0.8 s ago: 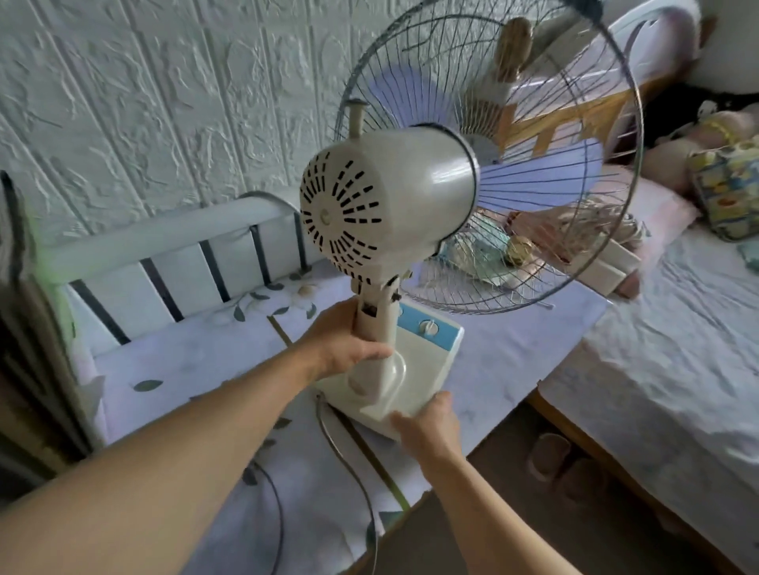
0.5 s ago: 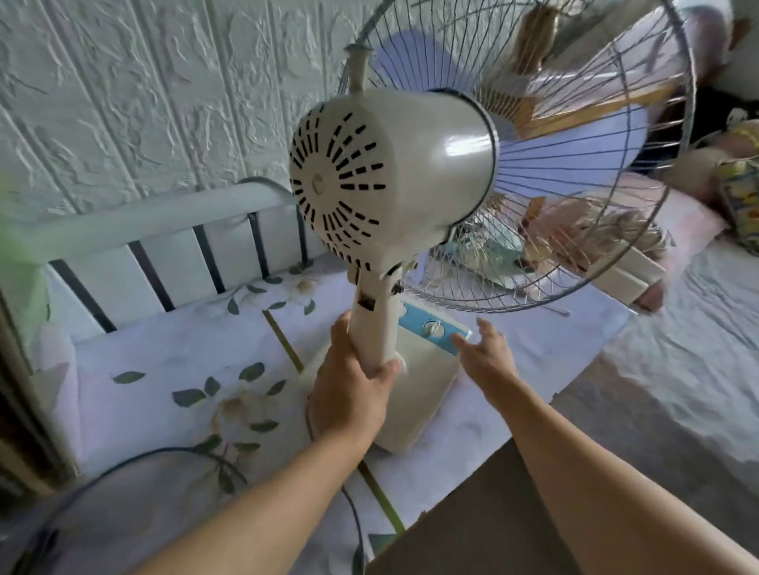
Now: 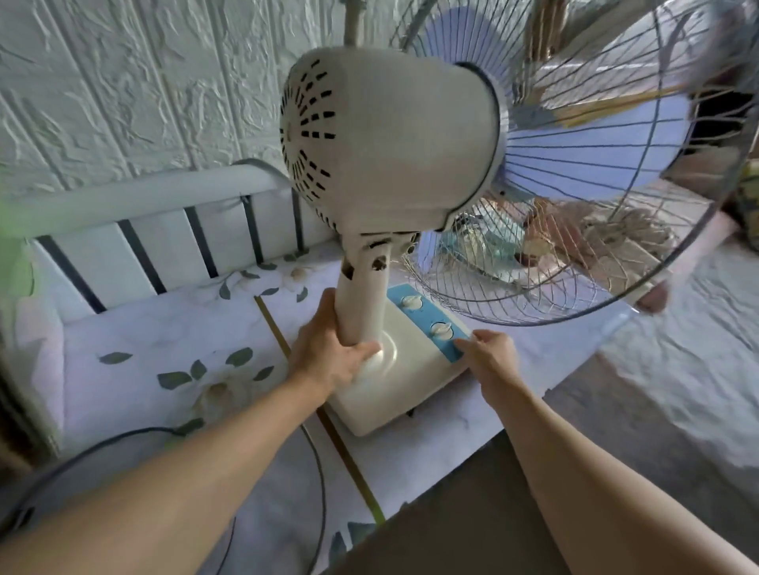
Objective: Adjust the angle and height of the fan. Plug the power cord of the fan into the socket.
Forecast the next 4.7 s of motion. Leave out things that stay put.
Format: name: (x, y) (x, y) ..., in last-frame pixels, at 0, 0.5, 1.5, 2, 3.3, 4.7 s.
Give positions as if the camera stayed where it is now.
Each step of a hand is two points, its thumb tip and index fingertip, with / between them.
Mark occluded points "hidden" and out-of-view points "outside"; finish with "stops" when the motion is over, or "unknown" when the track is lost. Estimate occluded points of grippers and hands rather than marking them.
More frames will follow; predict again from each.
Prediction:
white desk fan with blue blades: (451, 196) (490, 205) (477, 199) (468, 204) (460, 179) (460, 179)
grey fan power cord with plug: (320, 474) (320, 474) (320, 474) (320, 474) outside hidden
left hand: (382, 340)/(346, 299) (377, 324)/(373, 270) (374, 293)/(356, 257) (317, 335)/(302, 277) (168, 368)/(179, 387) unknown
right hand: (458, 347)/(462, 352) (461, 364)/(473, 383) (425, 364)/(457, 370) (372, 395)/(442, 361) (279, 392)/(284, 319) unknown

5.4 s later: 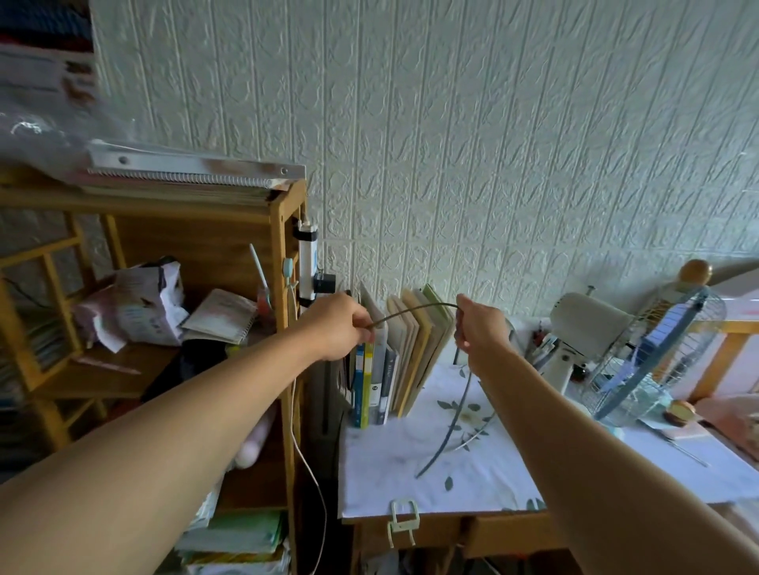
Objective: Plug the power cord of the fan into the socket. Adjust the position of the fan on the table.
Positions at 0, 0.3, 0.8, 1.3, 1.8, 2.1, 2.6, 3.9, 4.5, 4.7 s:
grey fan power cord with plug: (415, 307) (342, 354) (394, 272) (378, 284) (370, 302) (372, 300) (386, 294) (435, 489) stops
left hand: (375, 331)/(376, 338) (361, 294)/(370, 301) (376, 270)/(382, 261) (362, 291)/(372, 282) (353, 306)/(360, 300) (358, 309)/(360, 300) (387, 319)/(373, 295) (723, 487)/(660, 437) (615, 465)/(584, 423) (585, 455)/(559, 419)
right hand: (456, 298)/(459, 318) (445, 312)/(430, 319) (415, 292)/(408, 292) (405, 285)/(402, 288) (398, 295)/(390, 295) (404, 301)/(400, 282) (435, 324)/(437, 304) (748, 490)/(732, 438) (649, 488)/(657, 446) (620, 483)/(633, 445)

